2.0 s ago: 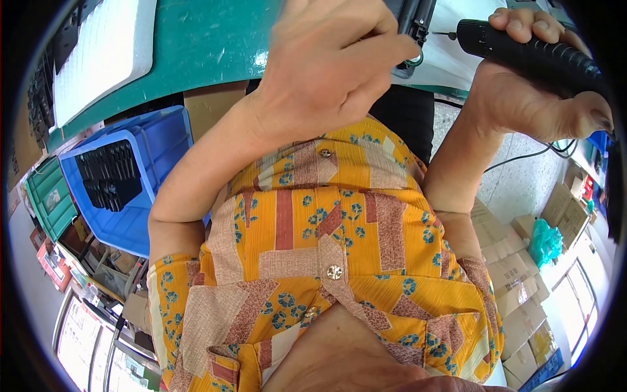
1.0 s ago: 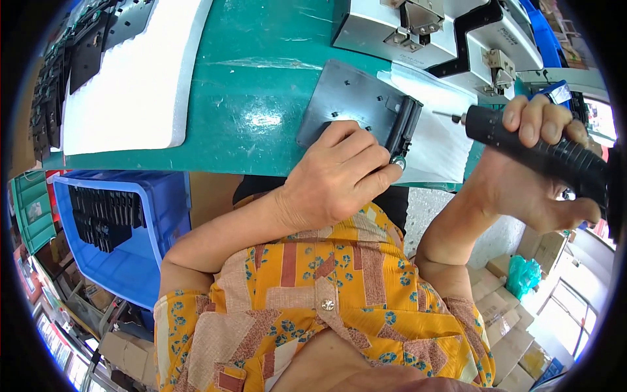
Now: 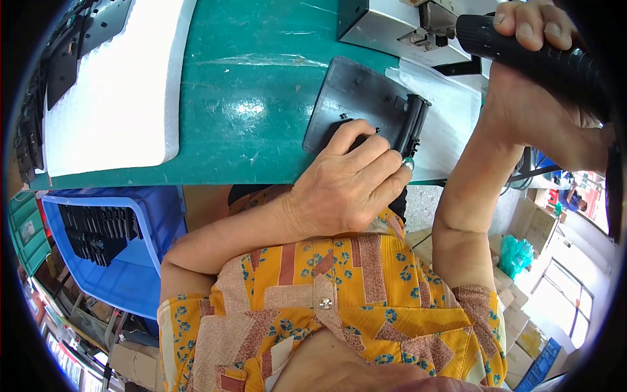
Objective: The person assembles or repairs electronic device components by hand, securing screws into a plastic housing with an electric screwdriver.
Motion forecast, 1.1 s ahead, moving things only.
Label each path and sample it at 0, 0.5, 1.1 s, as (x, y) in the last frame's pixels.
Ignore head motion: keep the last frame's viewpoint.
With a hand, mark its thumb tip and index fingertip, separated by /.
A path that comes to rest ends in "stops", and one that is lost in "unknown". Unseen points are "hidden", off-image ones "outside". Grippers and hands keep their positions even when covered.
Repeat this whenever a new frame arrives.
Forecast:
black electric screwdriver: (537, 61) (530, 147) (493, 183)
right hand: (585, 164)/(568, 91) (576, 251)/(570, 151) (546, 313)/(547, 177)

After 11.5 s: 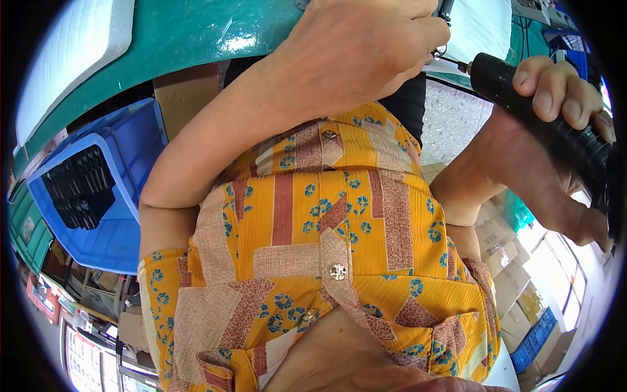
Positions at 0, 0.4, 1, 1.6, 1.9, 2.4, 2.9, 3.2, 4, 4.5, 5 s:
black electric screwdriver: hidden (549, 121) (547, 126) (547, 121) (549, 127) (550, 121) (547, 117) (553, 125) (550, 124) (551, 115) (539, 99)
black plastic device housing: (443, 8) (444, 7) (444, 5) (442, 5) (444, 6) (442, 10) (442, 10) (315, 5) (405, 9) outside outside
left hand: (421, 48)/(430, 44) (417, 49)/(426, 41) (418, 49)/(426, 42) (415, 48)/(430, 40) (422, 51)/(441, 33) (419, 50)/(436, 38) (418, 42)/(427, 39) (429, 55)/(425, 52) (413, 54)/(432, 48) (423, 44)/(450, 55) (411, 24)/(439, 40)

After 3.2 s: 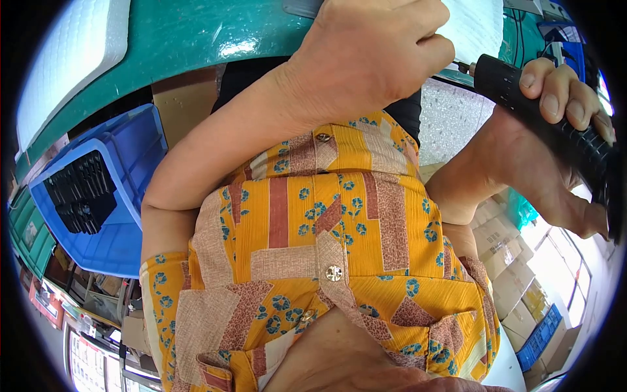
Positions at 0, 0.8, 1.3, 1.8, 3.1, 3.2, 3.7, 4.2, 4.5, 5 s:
black electric screwdriver: (551, 118) (548, 117) (548, 107) (535, 91) (542, 119) (546, 121) (543, 104) hidden hidden hidden
black plastic device housing: (306, 7) (395, 6) outside outside (402, 6) (400, 5) (418, 13) (420, 10) stops
left hand: (422, 52)/(417, 49) (405, 51)/(423, 44) (415, 41)/(442, 50) (403, 22)/(430, 35) (415, 44)/(436, 20) (412, 36)/(434, 20) (390, 41)/(413, 23) (407, 31)/(421, 20) (405, 24)/(419, 23) (409, 45)/(420, 35)
right hand: (586, 254)/(602, 158) (580, 246)/(595, 152) (576, 269)/(601, 166) (579, 250)/(596, 141) (571, 285)/(606, 182) (573, 280)/(605, 178) (581, 258)/(604, 146) unknown

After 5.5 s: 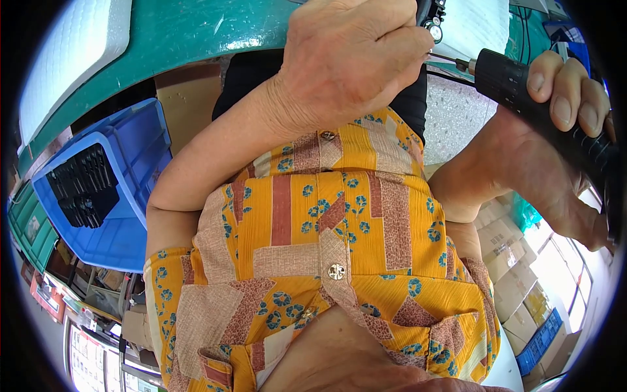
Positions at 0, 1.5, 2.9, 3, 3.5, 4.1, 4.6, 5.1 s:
black electric screwdriver: hidden hidden hidden hidden hidden (552, 140) (563, 102) (540, 76)
black plastic device housing: (427, 12) (424, 13) (427, 12) (427, 12) (429, 6) outside outside outside
left hand: (410, 41)/(421, 36) (433, 59)/(423, 47) (409, 44)/(418, 29) (409, 44)/(417, 29) (409, 41)/(413, 31) (400, 32)/(402, 17) (378, 5)/outside outside

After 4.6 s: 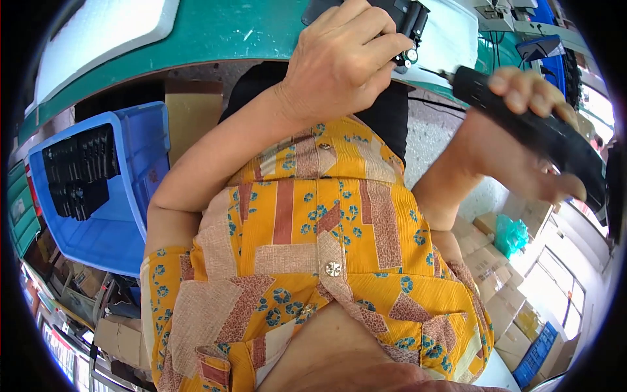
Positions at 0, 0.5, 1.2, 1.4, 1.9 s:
black electric screwdriver: (531, 123) (514, 106) (537, 113) (540, 127) (542, 130)
black plastic device housing: (390, 16) (362, 26) (357, 24) (365, 33) (379, 39)
left hand: (384, 49)/(396, 41) (331, 39)/outside (305, 48)/outside (317, 65)/outside (349, 70)/outside
right hand: (567, 222)/(567, 127) (559, 184)/(541, 98) (536, 126)/(517, 78) (531, 133)/(514, 84) (543, 138)/(524, 88)

